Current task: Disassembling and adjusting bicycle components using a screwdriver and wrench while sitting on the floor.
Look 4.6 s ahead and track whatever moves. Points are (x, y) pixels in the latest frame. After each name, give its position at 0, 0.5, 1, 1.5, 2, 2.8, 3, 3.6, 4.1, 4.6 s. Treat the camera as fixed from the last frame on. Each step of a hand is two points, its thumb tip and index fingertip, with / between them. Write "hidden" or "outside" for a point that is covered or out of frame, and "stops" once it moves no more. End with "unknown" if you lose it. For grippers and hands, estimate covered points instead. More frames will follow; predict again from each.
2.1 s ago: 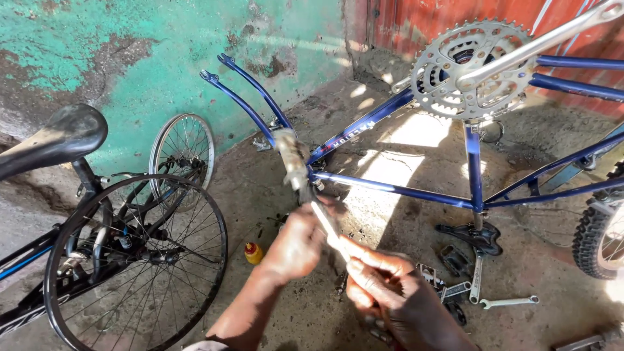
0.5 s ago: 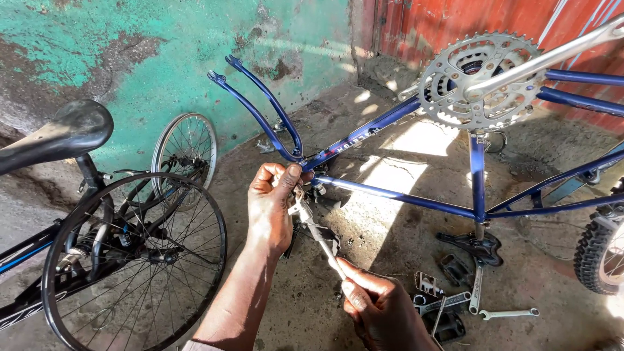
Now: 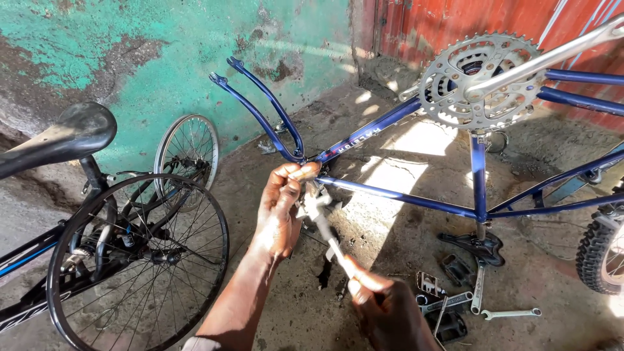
silver metal bicycle pedal: (307, 193) (317, 175) (261, 192) (329, 232) (320, 219) (353, 231) (356, 231) (367, 236) (355, 232) (352, 239)
long red-handled screwdriver: (343, 261) (366, 240) (333, 260) (411, 231) (520, 220) (469, 213) (462, 214) (453, 213) (457, 218) (464, 215)
dirty grey rag strip: (325, 234) (350, 218) (312, 249) (379, 238) (450, 244) (423, 239) (419, 239) (426, 225) (396, 238) (398, 241)
left hand: (295, 184)/(296, 169) (262, 171)/(294, 169) (245, 172)/(255, 174) (311, 202)/(338, 212) (294, 196)/(341, 200) (321, 205)/(384, 207) (320, 204)/(385, 206) (324, 203)/(396, 215) (334, 206)/(373, 218) (351, 210)/(370, 224)
right hand: (354, 292)/(345, 269) (379, 269)/(370, 244) (345, 290)/(335, 260) (382, 242)/(376, 264) (496, 222)/(470, 235) (451, 218)/(434, 223) (443, 220)/(427, 227) (438, 224)/(426, 234) (453, 221)/(427, 220) (444, 221)/(423, 220)

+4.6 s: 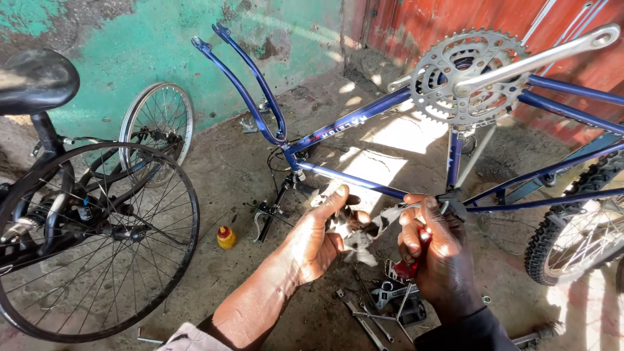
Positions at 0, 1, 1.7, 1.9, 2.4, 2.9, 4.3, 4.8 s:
silver metal bicycle pedal: (339, 216) (268, 174) (277, 180) (210, 167) (321, 187) (313, 191) (288, 185) (334, 225)
long red-handled screwdriver: (451, 195) (349, 253) (391, 243) (426, 248) (322, 194) (364, 204) (359, 232) (378, 265)
dirty grey rag strip: (385, 219) (323, 229) (335, 216) (278, 202) (342, 203) (324, 199) (316, 186) (354, 222)
left hand: (340, 187)/(357, 202) (284, 170)/(275, 157) (297, 179)/(274, 169) (236, 157)/(208, 155) (345, 182)/(336, 176) (320, 164)/(332, 174) (310, 190)/(303, 170) (354, 232)/(360, 215)
right hand: (432, 200)/(411, 199) (361, 281)/(359, 269) (405, 255)/(397, 256) (432, 252)/(428, 255) (339, 213)/(350, 205) (351, 210)/(358, 220) (372, 240)/(385, 266) (369, 234)/(362, 215)

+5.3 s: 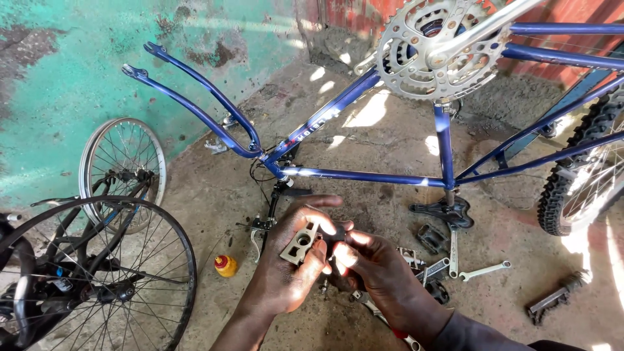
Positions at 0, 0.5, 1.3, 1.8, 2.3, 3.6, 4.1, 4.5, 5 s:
silver metal bicycle pedal: (301, 245) (294, 234) (297, 234) (295, 234) (311, 239) (293, 223) (281, 213) (283, 211) (302, 209)
long red-handled screwdriver: (366, 291) (369, 277) hidden hidden hidden (383, 254) (381, 258) stops
dirty grey rag strip: (336, 237) (338, 233) (333, 248) (338, 240) (346, 241) (325, 219) (324, 229) (321, 226) (331, 233)
left hand: (321, 248)/(332, 234) (327, 229)/(320, 221) (327, 224)/(323, 229) (325, 224)/(321, 230) (341, 236)/(342, 223) (299, 206)/(309, 196) (239, 201)/(277, 187) (246, 203)/(284, 189) (269, 197)/(298, 187)
right hand: (337, 250)/(333, 257) (343, 246)/(334, 242) (352, 249)/(347, 242) (350, 243)/(345, 266) (352, 241)/(353, 271) (349, 239)/(341, 243) (346, 249)/(345, 253) (348, 248)/(351, 253) (348, 247)/(353, 258)

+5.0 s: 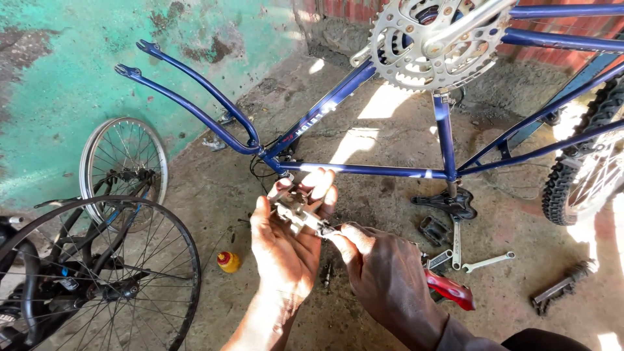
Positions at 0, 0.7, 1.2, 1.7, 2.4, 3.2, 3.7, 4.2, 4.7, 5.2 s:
silver metal bicycle pedal: (295, 207) (272, 207) (237, 200) (245, 201) (300, 208) (235, 184) (252, 190) (302, 222) (251, 195) (217, 183)
long red-handled screwdriver: (375, 253) (339, 284) (308, 268) (311, 274) (316, 233) (308, 260) (339, 220) (384, 204) (341, 216) (305, 259)
dirty grey rag strip: (327, 230) (304, 257) (269, 244) (274, 248) (313, 244) (258, 245) (278, 223) (315, 271) (280, 242) (258, 259)
left hand: (260, 196)/(290, 185) (240, 191)/(257, 187) (201, 186)/(222, 172) (211, 184)/(233, 173) (259, 196)/(301, 174) (210, 180)/(218, 176) (226, 181)/(251, 180) (320, 229)/(300, 211) (228, 185)/(245, 173) (199, 182)/(208, 173)
right hand: (345, 244)/(350, 255) (310, 289)/(312, 241) (317, 295)/(304, 268) (318, 290)/(295, 284) (325, 250)/(316, 263) (317, 280)/(322, 295) (327, 245)/(325, 250) (373, 221)/(355, 226) (343, 257)/(333, 232) (321, 282)/(302, 252)

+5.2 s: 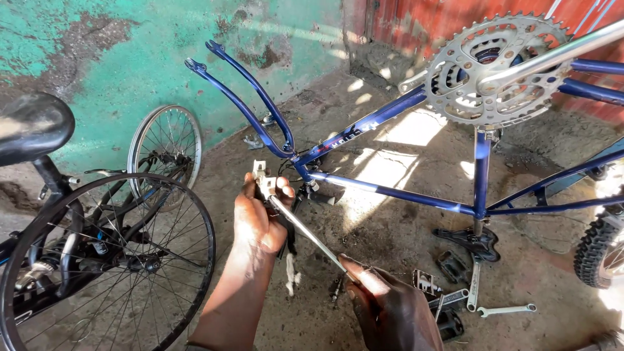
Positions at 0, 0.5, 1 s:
silver metal bicycle pedal: (265, 182) (290, 184) (313, 191)
long red-handled screwdriver: (343, 269) (345, 269) (344, 255)
dirty grey rag strip: (291, 261) (308, 256) (330, 249)
left hand: (249, 178)/(259, 172) (264, 168)/(275, 172) (290, 172)/(303, 181)
right hand: (355, 294)/(341, 262) (349, 294)/(342, 264) (352, 280)/(346, 253)

